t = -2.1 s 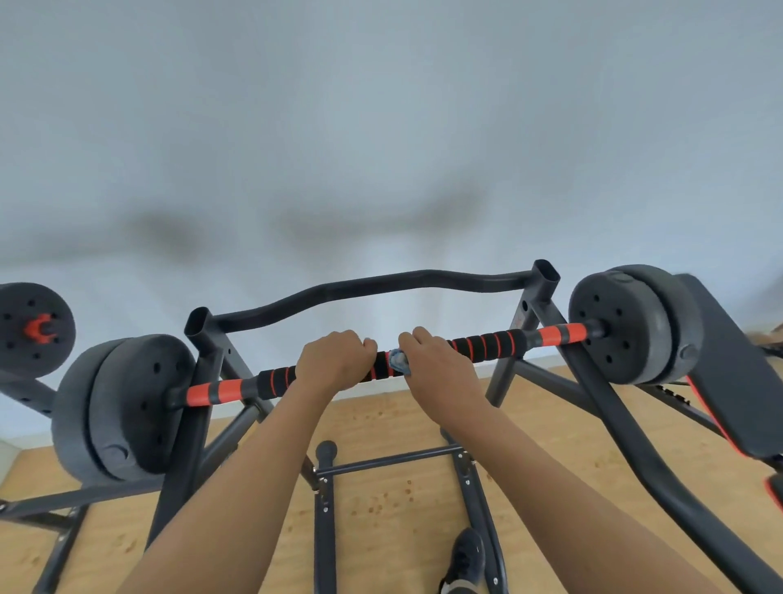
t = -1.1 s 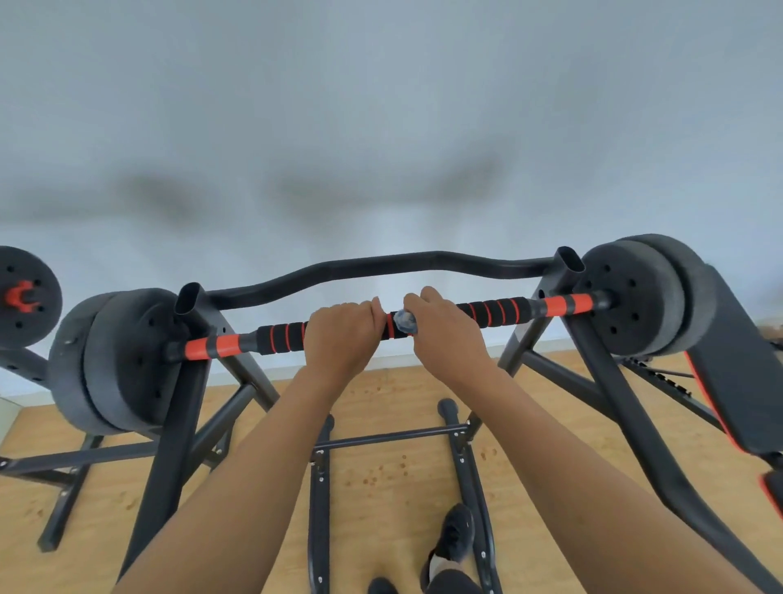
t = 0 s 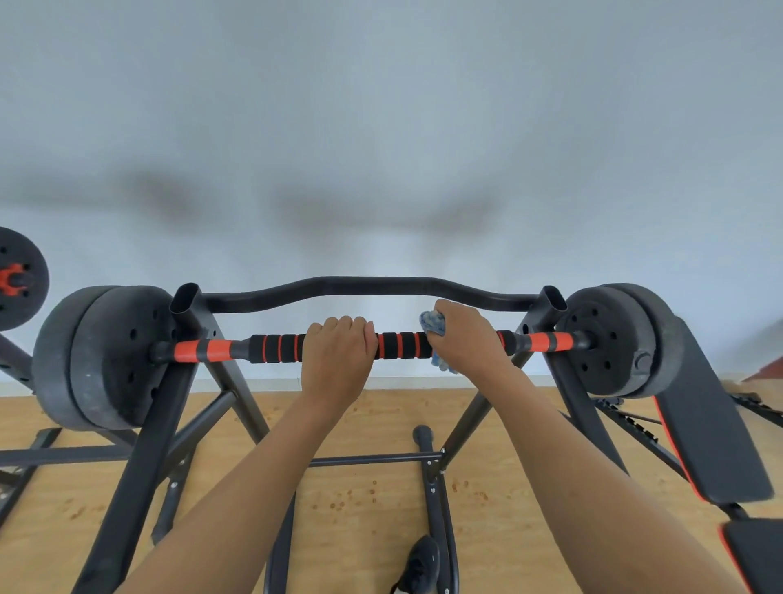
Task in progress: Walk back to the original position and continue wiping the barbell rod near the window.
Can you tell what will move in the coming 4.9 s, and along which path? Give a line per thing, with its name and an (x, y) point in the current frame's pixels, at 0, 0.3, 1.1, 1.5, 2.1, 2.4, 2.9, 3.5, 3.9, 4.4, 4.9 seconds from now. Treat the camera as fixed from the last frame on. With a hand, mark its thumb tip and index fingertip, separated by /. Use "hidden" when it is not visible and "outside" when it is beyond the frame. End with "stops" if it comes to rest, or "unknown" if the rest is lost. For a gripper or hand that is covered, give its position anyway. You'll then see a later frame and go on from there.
barbell with black and red grip and grey plates: (384, 345) (384, 351) (383, 365) (380, 376) (378, 391) (384, 401) (385, 418) (387, 434) (390, 450) (393, 464) (397, 465)
small blue-grey cloth: (434, 328) (434, 336) (441, 347) (442, 354) (443, 364) (453, 390) (452, 395) (456, 411) (462, 429) stops
left hand: (353, 326)/(352, 347) (368, 344)/(363, 345) (372, 336)/(353, 369) (380, 387)/(359, 363) (371, 412)/(352, 382) (381, 395)/(358, 394) (367, 453)/(358, 409) (396, 440)/(390, 428) (429, 470)/(416, 425) (425, 459)/(429, 450) (415, 416)/(412, 434)
right hand: (437, 328)/(443, 330) (442, 338)/(445, 339) (444, 349)/(454, 353) (438, 355)/(450, 361) (439, 364)/(449, 370) (444, 388)/(454, 389) (443, 392)/(456, 392) (445, 409)/(461, 415) (449, 431)/(466, 433) stops

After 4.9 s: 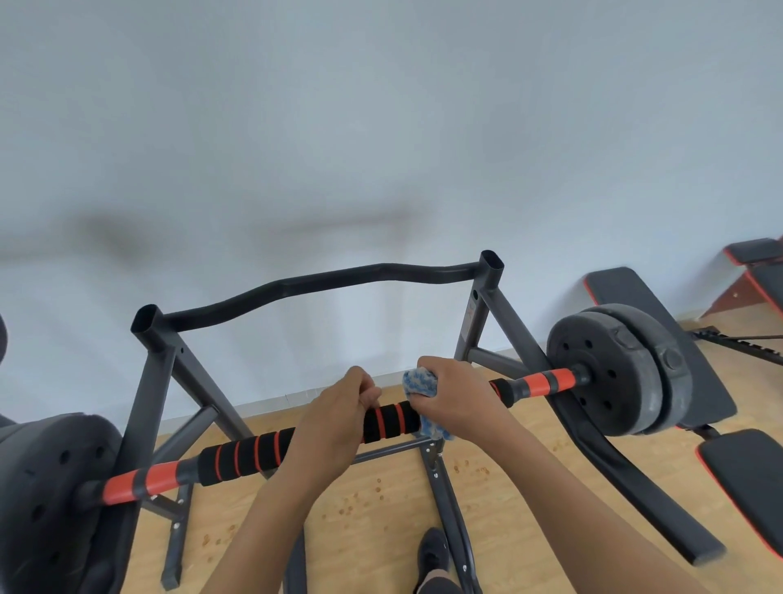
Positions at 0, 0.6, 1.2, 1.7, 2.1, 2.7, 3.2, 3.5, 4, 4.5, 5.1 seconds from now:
barbell with black and red grip and grey plates: (365, 426) (363, 426) (357, 420) (354, 413) (351, 395) (353, 374) (352, 363) (349, 361) (345, 347) (343, 331) (343, 319)
small blue-grey cloth: (421, 387) (426, 350) (429, 384) (427, 374) (417, 360) (415, 350) (413, 340) (412, 341) (400, 318) (396, 306) (390, 295)
left hand: (374, 379)/(374, 396) (379, 385)/(352, 414) (389, 378)/(375, 416) (385, 378)/(372, 408) (384, 374)/(382, 388) (386, 351)/(380, 373) (379, 343)/(373, 358) (366, 361)/(366, 346) (367, 335)/(357, 351) (363, 312)/(358, 328) (363, 297)/(363, 307)
right hand: (406, 390)/(420, 385) (430, 351)/(435, 355) (433, 386)/(431, 385) (425, 373)/(429, 374) (424, 363)/(423, 364) (420, 351)/(416, 347) (418, 338)/(422, 344) (419, 341)/(418, 343) (412, 321)/(410, 325) (403, 306)/(411, 314) (401, 294)/(404, 304)

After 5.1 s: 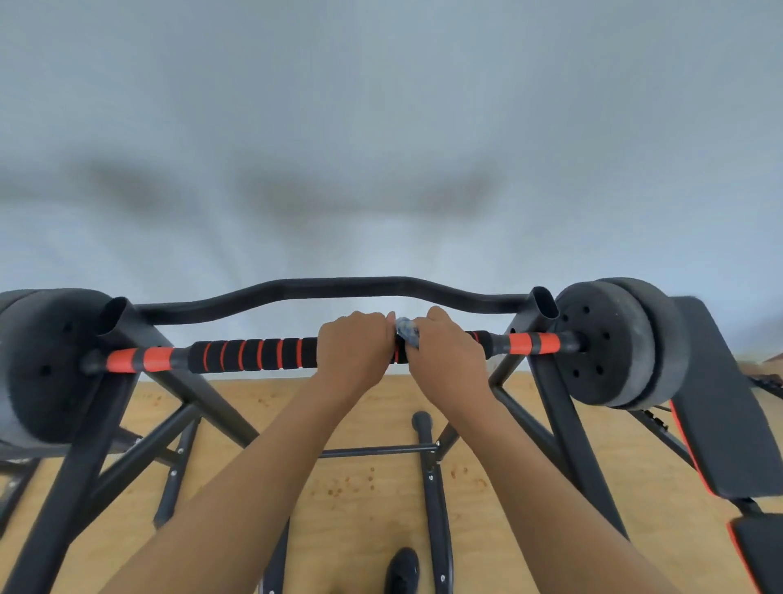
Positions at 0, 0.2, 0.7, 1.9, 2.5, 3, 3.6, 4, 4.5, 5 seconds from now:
barbell with black and red grip and grey plates: (345, 350) (348, 350) (348, 351) (355, 366) (349, 375) (335, 394) (335, 409) (335, 420) (333, 447) (336, 467)
small blue-grey cloth: (407, 331) (415, 341) (440, 374) (433, 361) (432, 354) (438, 379) (435, 378) (442, 399) (454, 434) (449, 448)
left hand: (374, 326)/(373, 336) (376, 332)/(376, 337) (355, 338)/(367, 344) (390, 363)/(382, 362) (386, 349)/(373, 380) (378, 412)/(377, 385) (379, 397)/(362, 410) (381, 380)/(368, 406) (403, 405)/(374, 439) (390, 400)/(359, 439)
right hand: (422, 332)/(422, 346) (425, 343)/(417, 347) (437, 380)/(436, 360) (430, 352)/(442, 345) (430, 349)/(441, 345) (439, 377)/(449, 375) (436, 378)/(442, 374) (445, 395)/(454, 405) (450, 427)/(459, 439) (454, 444)/(458, 456)

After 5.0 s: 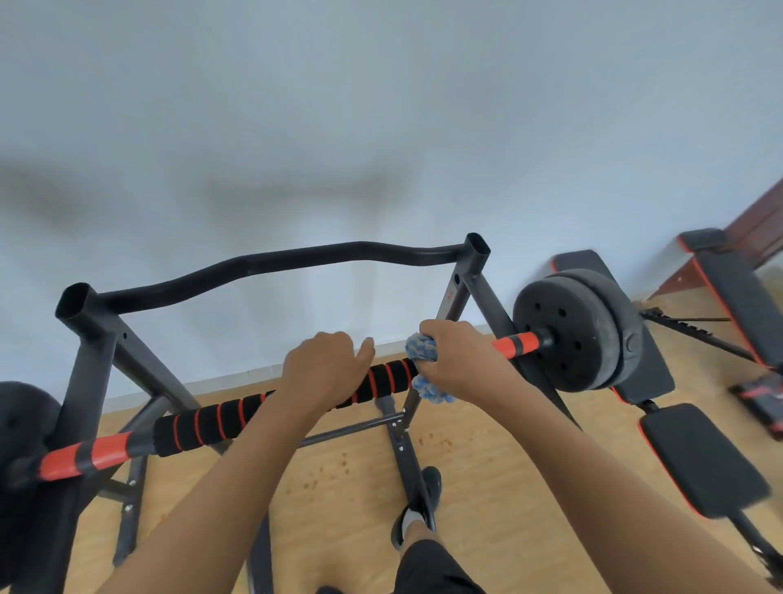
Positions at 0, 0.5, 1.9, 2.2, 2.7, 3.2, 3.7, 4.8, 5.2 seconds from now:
barbell with black and red grip and grey plates: (330, 394) (332, 412) (346, 470) (342, 479) (344, 478) (340, 450) (339, 435) (337, 386) (332, 367)
small blue-grey cloth: (423, 355) (428, 368) (453, 430) (432, 400) (472, 414) (461, 401) (452, 403) (437, 359) (428, 340)
left hand: (367, 333)/(345, 373) (351, 390)/(349, 403) (402, 436)/(402, 416) (415, 424)/(396, 456) (446, 441)/(402, 453) (396, 377)/(382, 408) (401, 399)/(400, 399) (418, 344)/(393, 369) (398, 307)/(382, 336)
right hand: (426, 354)/(432, 357) (425, 369)/(433, 367) (447, 434)/(457, 432) (431, 406)/(438, 406) (468, 419)/(469, 421) (464, 403)/(458, 394) (469, 421)/(460, 407) (444, 360)/(436, 345) (439, 348)/(425, 324)

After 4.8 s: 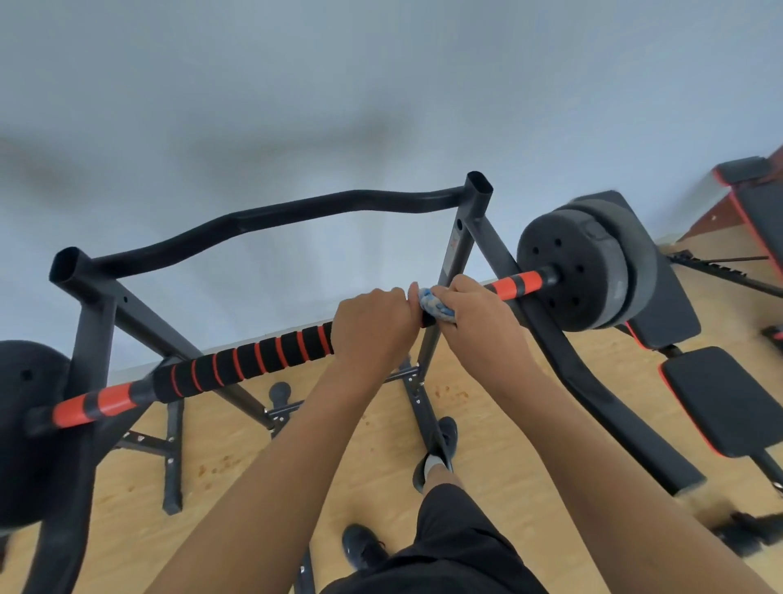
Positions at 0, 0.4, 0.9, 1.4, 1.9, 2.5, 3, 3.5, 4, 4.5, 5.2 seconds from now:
barbell with black and red grip and grey plates: (333, 338) (327, 320) (320, 310) (315, 297) (316, 278) (312, 263) (311, 262) (312, 265) (315, 271) (316, 282) (319, 297)
small blue-grey cloth: (434, 306) (425, 287) (424, 283) (421, 276) (409, 253) (403, 241) (421, 243) (420, 229) (418, 227) (413, 230) (418, 245)
left hand: (413, 292)/(390, 319) (393, 255)/(379, 287) (390, 252)/(377, 283) (379, 253)/(374, 285) (361, 254)/(361, 239) (353, 243)/(353, 236) (349, 244)/(352, 242) (352, 242)/(357, 230) (368, 246)/(370, 234) (383, 238)/(370, 278) (390, 261)/(376, 296)
right hand: (442, 307)/(434, 292) (437, 295)/(422, 272) (431, 292)/(423, 261) (429, 280)/(421, 256) (418, 259)/(409, 238) (410, 249)/(403, 226) (417, 248)/(424, 254) (420, 231)/(428, 226) (425, 228)/(429, 227) (425, 233)/(428, 232) (431, 253)/(429, 247)

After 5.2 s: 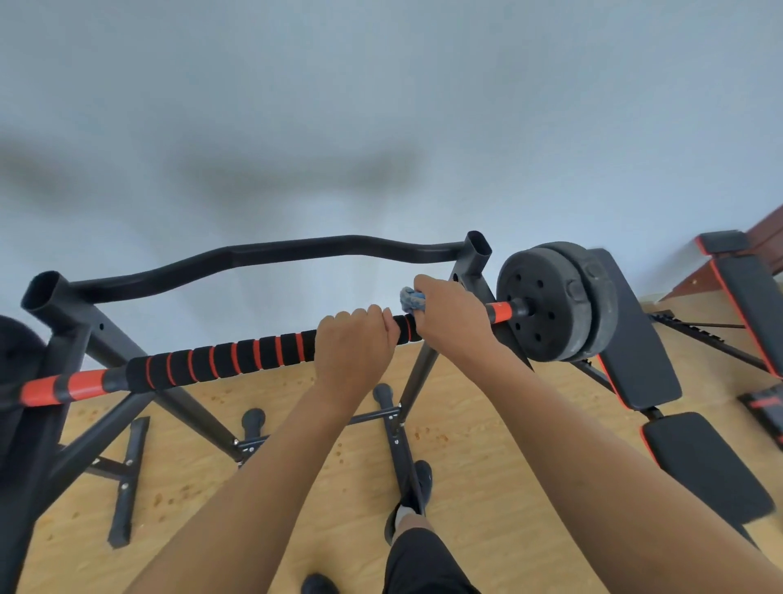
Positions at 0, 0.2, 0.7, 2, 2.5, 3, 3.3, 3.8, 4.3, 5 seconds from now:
barbell with black and red grip and grey plates: (306, 345) (308, 351) (307, 368) (311, 410) (313, 426) (328, 456) (335, 467) (324, 482) (328, 480) (333, 454)
small blue-grey cloth: (412, 300) (416, 309) (421, 323) (438, 368) (443, 381) (448, 402) (456, 422) (468, 364) (486, 422) (469, 413)
left hand: (383, 315)/(365, 350) (379, 296)/(364, 326) (378, 315)/(365, 345) (397, 358)/(383, 380) (407, 374)/(388, 399) (413, 415)/(400, 447) (406, 424)/(402, 432) (424, 421)/(408, 481) (427, 420)/(408, 473) (414, 422)/(422, 439)
right hand: (425, 310)/(423, 303) (426, 312)/(427, 308) (432, 331)/(434, 325) (443, 371)/(447, 369) (446, 387)/(452, 382) (457, 405)/(462, 405) (463, 427)/(466, 425) (480, 366)/(475, 358) (481, 429)/(484, 435) (487, 412)/(478, 419)

